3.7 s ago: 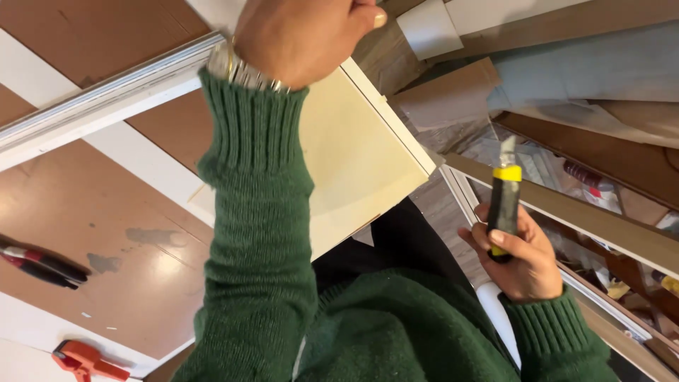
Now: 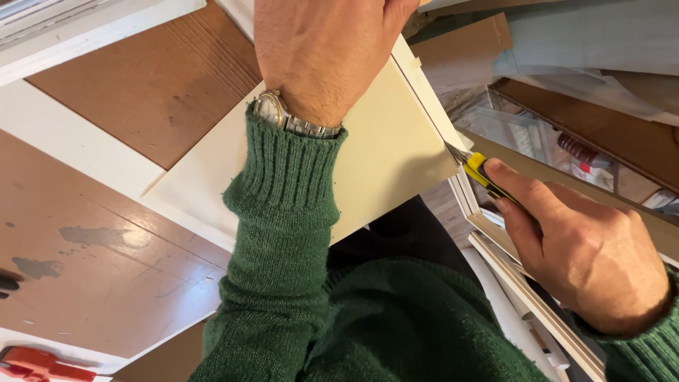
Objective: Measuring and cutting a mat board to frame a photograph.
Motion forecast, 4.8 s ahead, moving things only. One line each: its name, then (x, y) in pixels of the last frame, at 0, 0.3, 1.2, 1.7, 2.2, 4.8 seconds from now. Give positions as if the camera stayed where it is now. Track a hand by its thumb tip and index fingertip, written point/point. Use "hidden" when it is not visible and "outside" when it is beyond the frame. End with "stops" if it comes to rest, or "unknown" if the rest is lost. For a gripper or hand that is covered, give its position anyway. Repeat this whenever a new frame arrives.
yellow and black utility knife: (494, 183) (496, 187) (552, 163) (443, 103) (434, 88) (435, 144)
right hand: (504, 212)/(497, 167) (512, 219)/(503, 174) (526, 187)/(542, 184) (449, 132)/(461, 63) (437, 119)/(435, 51) (443, 159)/(426, 117)

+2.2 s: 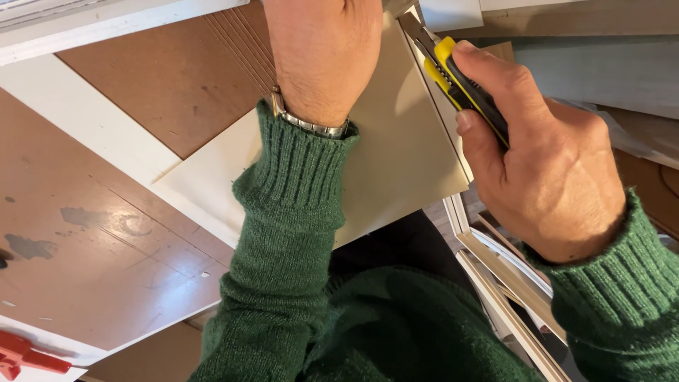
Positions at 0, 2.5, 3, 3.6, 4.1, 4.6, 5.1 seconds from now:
yellow and black utility knife: (463, 85) (452, 146) (521, 172) (555, 233) (449, 241) (184, 249) (184, 264)
short white offcut strip: (440, 111) (440, 111) (433, 91) (416, 45) (193, 255) (30, 339) outside
right hand: (462, 117)/(468, 47) (460, 161)/(444, 118) (528, 189)/(518, 146) (566, 238)/(544, 235) (463, 241)/(447, 230) (194, 273)/(209, 238) (188, 275)/(196, 244)

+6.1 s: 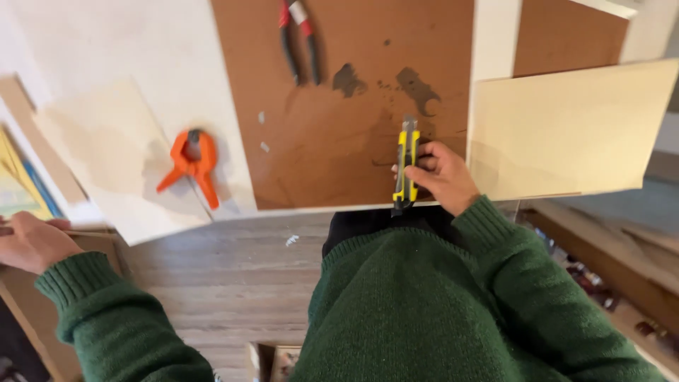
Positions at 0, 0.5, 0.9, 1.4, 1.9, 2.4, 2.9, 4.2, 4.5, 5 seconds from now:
yellow and black utility knife: (406, 167) (413, 131) (435, 119) (461, 105) (484, 92) (488, 50) outside hidden hidden hidden
cream paper sheet: (568, 132) (568, 132) (568, 132) (568, 132) (568, 132) (568, 132) (568, 132) (588, 69) (605, 55) (620, 50)
left hand: (23, 223)/(34, 222) (289, 296)/(284, 291) unknown
right hand: (410, 171)/(409, 158) (418, 139)/(418, 125) unknown

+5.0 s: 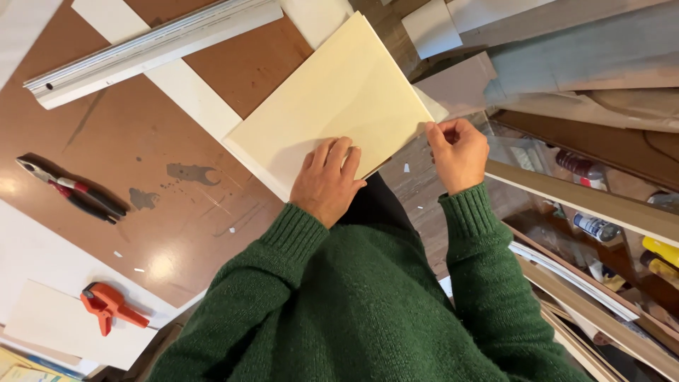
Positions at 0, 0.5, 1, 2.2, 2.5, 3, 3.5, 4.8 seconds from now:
cream paper sheet: (329, 106) (324, 116) (302, 123) (95, 313) (103, 301) stops
dark photograph with white border: hidden hidden (395, 111) (395, 111) (395, 111) (377, 136) (250, 181) (229, 214)
red and black pliers: (70, 189) (70, 189) (70, 189) (70, 189) (70, 189) (70, 189) (70, 189) (95, 164)
left hand: (365, 188)/(355, 150) (369, 191)/(351, 151) (354, 180)/(342, 155) outside (168, 291)/(149, 289) (277, 197)/(276, 175) (141, 239)/(152, 220) (111, 163)/(70, 164)
right hand: (429, 127)/(435, 136) (428, 134)/(432, 140) (331, 168)/(338, 168) (373, 180)/(375, 174) (462, 91)/(462, 86) (434, 119)/(422, 105) (305, 149)/(285, 141) (267, 185)/(272, 179)

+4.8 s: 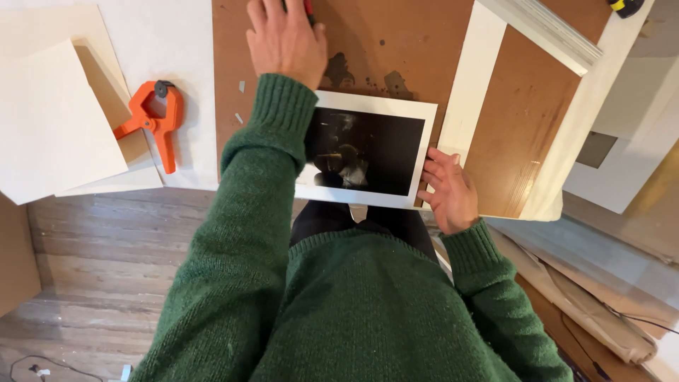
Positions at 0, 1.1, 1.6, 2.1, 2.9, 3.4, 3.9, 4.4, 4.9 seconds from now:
metal straightedge: (541, 30) (541, 30) outside (523, 22) (262, 79) (230, 77) (255, 77) (232, 81) (174, 71)
red and black pliers: (309, 11) (97, 1) stops
orange spring clamp: (155, 119) (155, 119) (155, 119) (155, 119) (155, 119) (104, 124) (111, 121) stops
small white paper scrap: (242, 86) (242, 86) (242, 86) (242, 86) (242, 86) (242, 86) (242, 86) (129, 59) outside
left hand: (318, 22)/outside (260, 140)/(225, 98) (233, 121)/(189, 93) (227, 122)/(186, 95) (258, 133)/(259, 96) (188, 110)/(153, 79) (215, 133)/(214, 128) (200, 77)/(202, 73) (2, 52)/outside
right hand: (457, 154)/(427, 151) (457, 157)/(434, 156) (535, 51)/(574, 8) (520, 85)/(533, 85) (279, 174)/(293, 167) (245, 159)/(261, 155) (269, 151)/(288, 149) (255, 159)/(274, 156) (204, 160)/(221, 145)

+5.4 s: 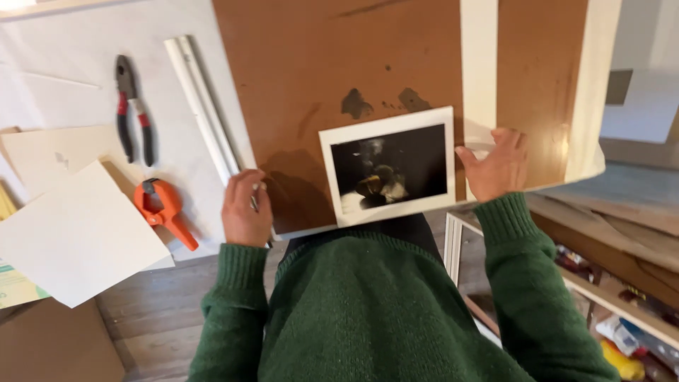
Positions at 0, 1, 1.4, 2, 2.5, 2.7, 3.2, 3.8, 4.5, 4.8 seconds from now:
yellow and black utility knife: hidden hidden hidden hidden outside (289, 125) (234, 171) stops
metal straightedge: (210, 127) (226, 112) stops
long white mat board strip: (480, 74) (629, 263) (511, 73) (169, 153) (175, 126) stops
left hand: (260, 183)/(261, 172) (260, 167)/(258, 151) (414, 163)/(386, 103) (199, 210)/(168, 196) (296, 190)/(285, 171) (270, 201)/(233, 186) (222, 211)/(184, 198) (249, 190)/(218, 166) (254, 186)/(230, 162) (255, 188)/(231, 166)
right hand: (462, 149)/(495, 135) (601, 261)/(606, 264) (433, 167)/(433, 154) outside outside (298, 112)/(279, 114) (239, 187)/(218, 181) (350, 68)/outside (444, 186)/(453, 146) (480, 153)/(505, 110)

